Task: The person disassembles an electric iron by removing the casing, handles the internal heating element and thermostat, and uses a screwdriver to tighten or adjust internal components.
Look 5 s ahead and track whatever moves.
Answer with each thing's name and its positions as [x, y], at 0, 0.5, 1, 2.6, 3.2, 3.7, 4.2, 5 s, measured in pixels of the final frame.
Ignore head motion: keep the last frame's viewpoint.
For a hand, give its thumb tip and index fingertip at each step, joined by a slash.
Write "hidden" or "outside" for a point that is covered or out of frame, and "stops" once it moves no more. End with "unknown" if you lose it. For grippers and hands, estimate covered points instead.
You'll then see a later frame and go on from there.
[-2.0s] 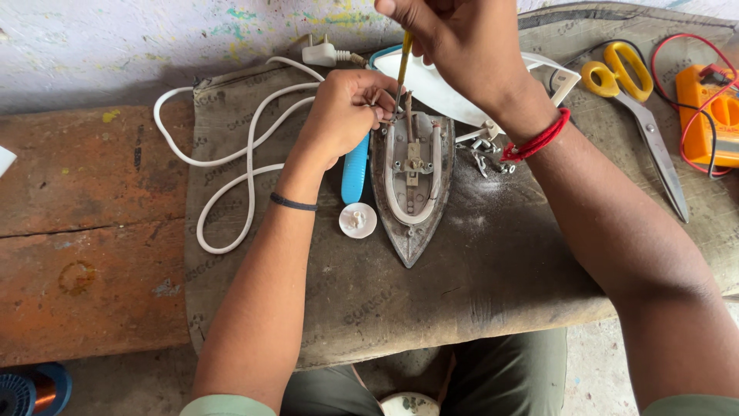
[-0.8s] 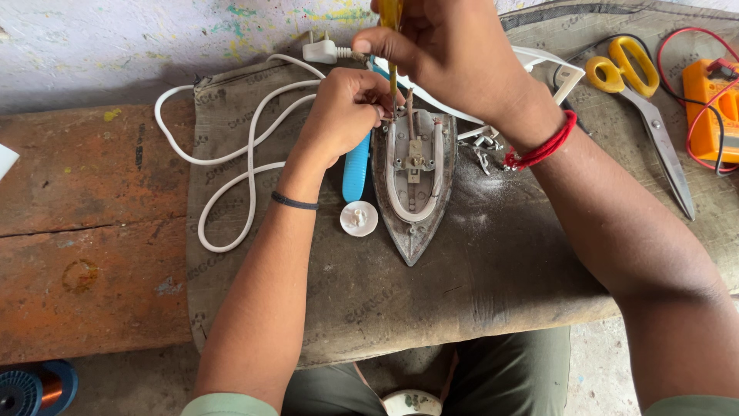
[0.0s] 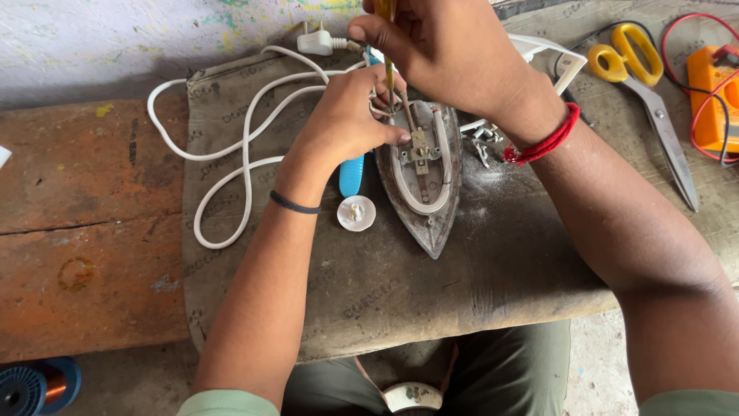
yellow-handled screwdriver: [387, 25] [388, 28] [386, 27] [422, 53] [425, 102] [435, 69] [441, 62] [459, 53]
metal iron soleplate with heating element: [421, 169] [421, 167] [423, 166] [416, 191] stops
left hand: [408, 139]/[398, 95] [408, 140]/[400, 99] [411, 139]/[400, 109] [419, 157]/[433, 119] [424, 156]/[435, 123] [423, 159]/[434, 130] [422, 155]/[434, 125] [425, 156]/[439, 124]
right hand: [358, 34]/[380, 16] [373, 26]/[384, 29] [360, 31]/[379, 28] outside/[413, 30] [444, 7]/[430, 50] [438, 6]/[456, 56] [446, 14]/[465, 55] [467, 29]/[493, 54]

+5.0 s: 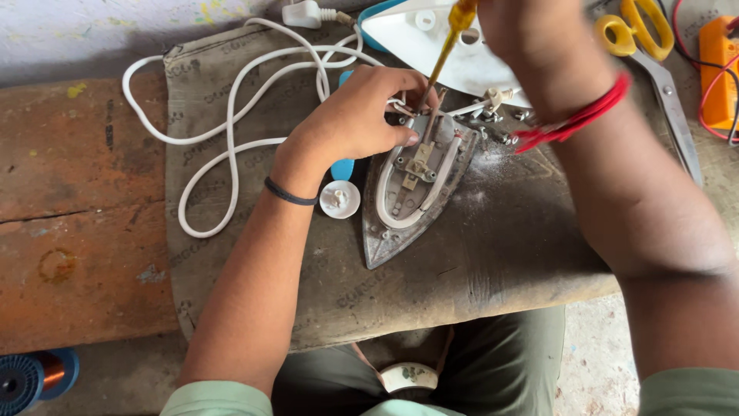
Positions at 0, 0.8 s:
yellow-handled screwdriver: [456, 28] [439, 35]
left hand: [419, 140]/[434, 105] [438, 90]/[437, 79]

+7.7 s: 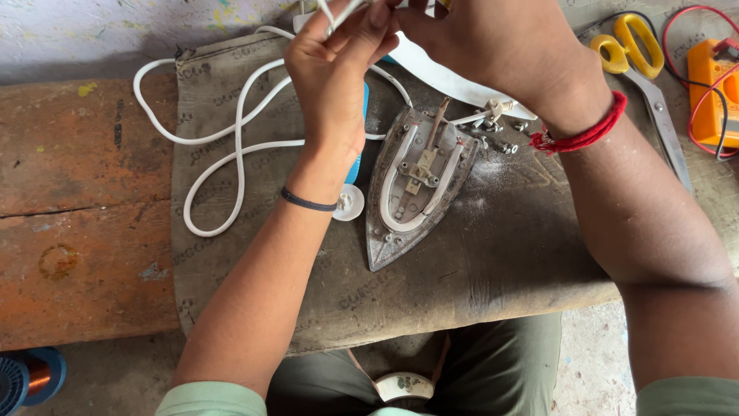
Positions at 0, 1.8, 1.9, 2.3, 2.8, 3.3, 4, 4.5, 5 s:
yellow-handled screwdriver: hidden hidden outside [701, 141] [621, 181] [628, 208] stops
white and teal iron casing: [456, 79] [455, 60] [457, 62] [476, 53] stops
left hand: [379, 16]/outside [388, 25]/[393, 21] [393, 46]/[395, 36] [412, 113]/[433, 95] [411, 122]/[421, 117] [401, 115]/[414, 113] [417, 161]/[422, 119] [405, 203]/[440, 92] [397, 228]/[441, 112]

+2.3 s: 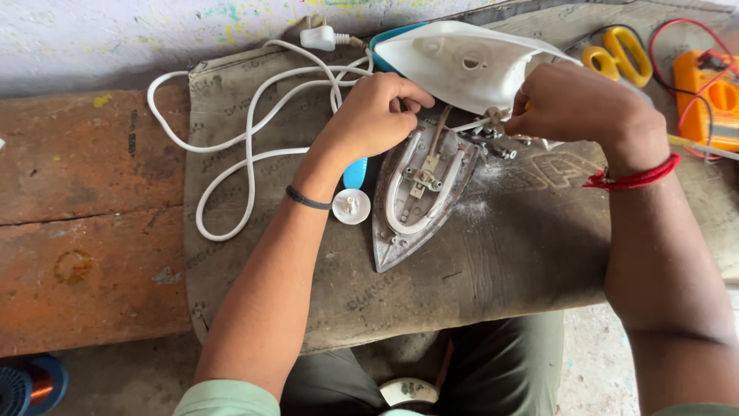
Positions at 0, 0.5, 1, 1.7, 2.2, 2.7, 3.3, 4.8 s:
yellow-handled screwdriver: [681, 142] [608, 181] [614, 205] stops
left hand: [408, 117]/[428, 100] [408, 126]/[417, 121] [398, 118]/[410, 116] [414, 163]/[418, 123] [402, 204]/[435, 96] [394, 229]/[437, 116] [395, 230]/[443, 124] [374, 225]/[415, 113]
right hand: [509, 128]/[518, 123] [503, 152]/[542, 169] [459, 181]/[462, 136] [451, 192]/[464, 156] [454, 178]/[451, 152] [452, 177]/[462, 160] [468, 157]/[465, 155] [421, 161]/[426, 124]

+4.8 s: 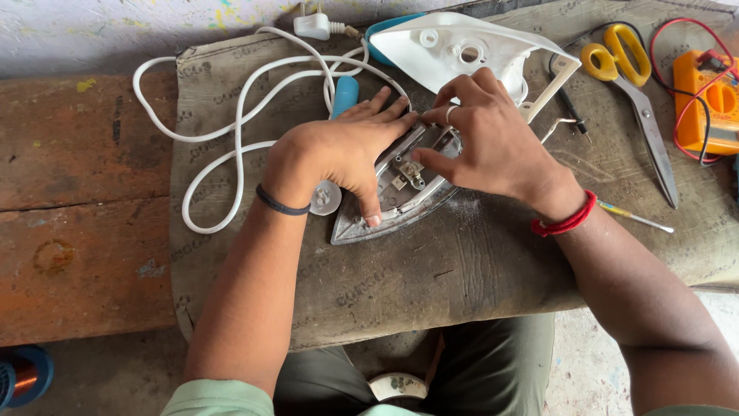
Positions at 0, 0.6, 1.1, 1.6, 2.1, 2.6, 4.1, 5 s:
metal iron soleplate with heating element: [404, 179] [404, 181] [398, 171] [383, 147] [351, 79] [345, 71] [363, 74] [365, 87]
left hand: [369, 222]/[414, 108] [369, 223]/[418, 111] [413, 111]/[410, 48] [414, 61]/[441, 103] outside outside outside outside/[399, 3]
right hand: [419, 158]/[424, 120] [421, 175]/[437, 127] [432, 170]/[444, 102] [419, 141]/[449, 88] [536, 34]/[555, 23] [482, 99]/[481, 94] [458, 92]/[463, 53] [379, 117]/[364, 3]

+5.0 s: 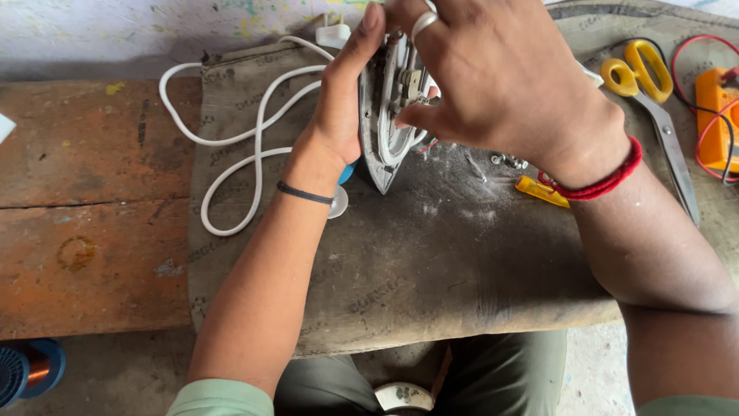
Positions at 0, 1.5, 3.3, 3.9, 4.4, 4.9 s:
metal iron soleplate with heating element: [393, 98] [404, 107] [377, 88] [381, 96] [372, 96] [326, 65]
left hand: [365, 15]/[427, 20] [399, 71]/[446, 94] [291, 6]/[403, 3] [338, 26]/[419, 25] [283, 8]/[399, 11] outside
right hand: [404, 127]/[397, 19] [418, 134]/[419, 49] [416, 104]/[426, 23] [418, 98]/[428, 41] [416, 96]/[413, 19] [473, 14]/[490, 6]

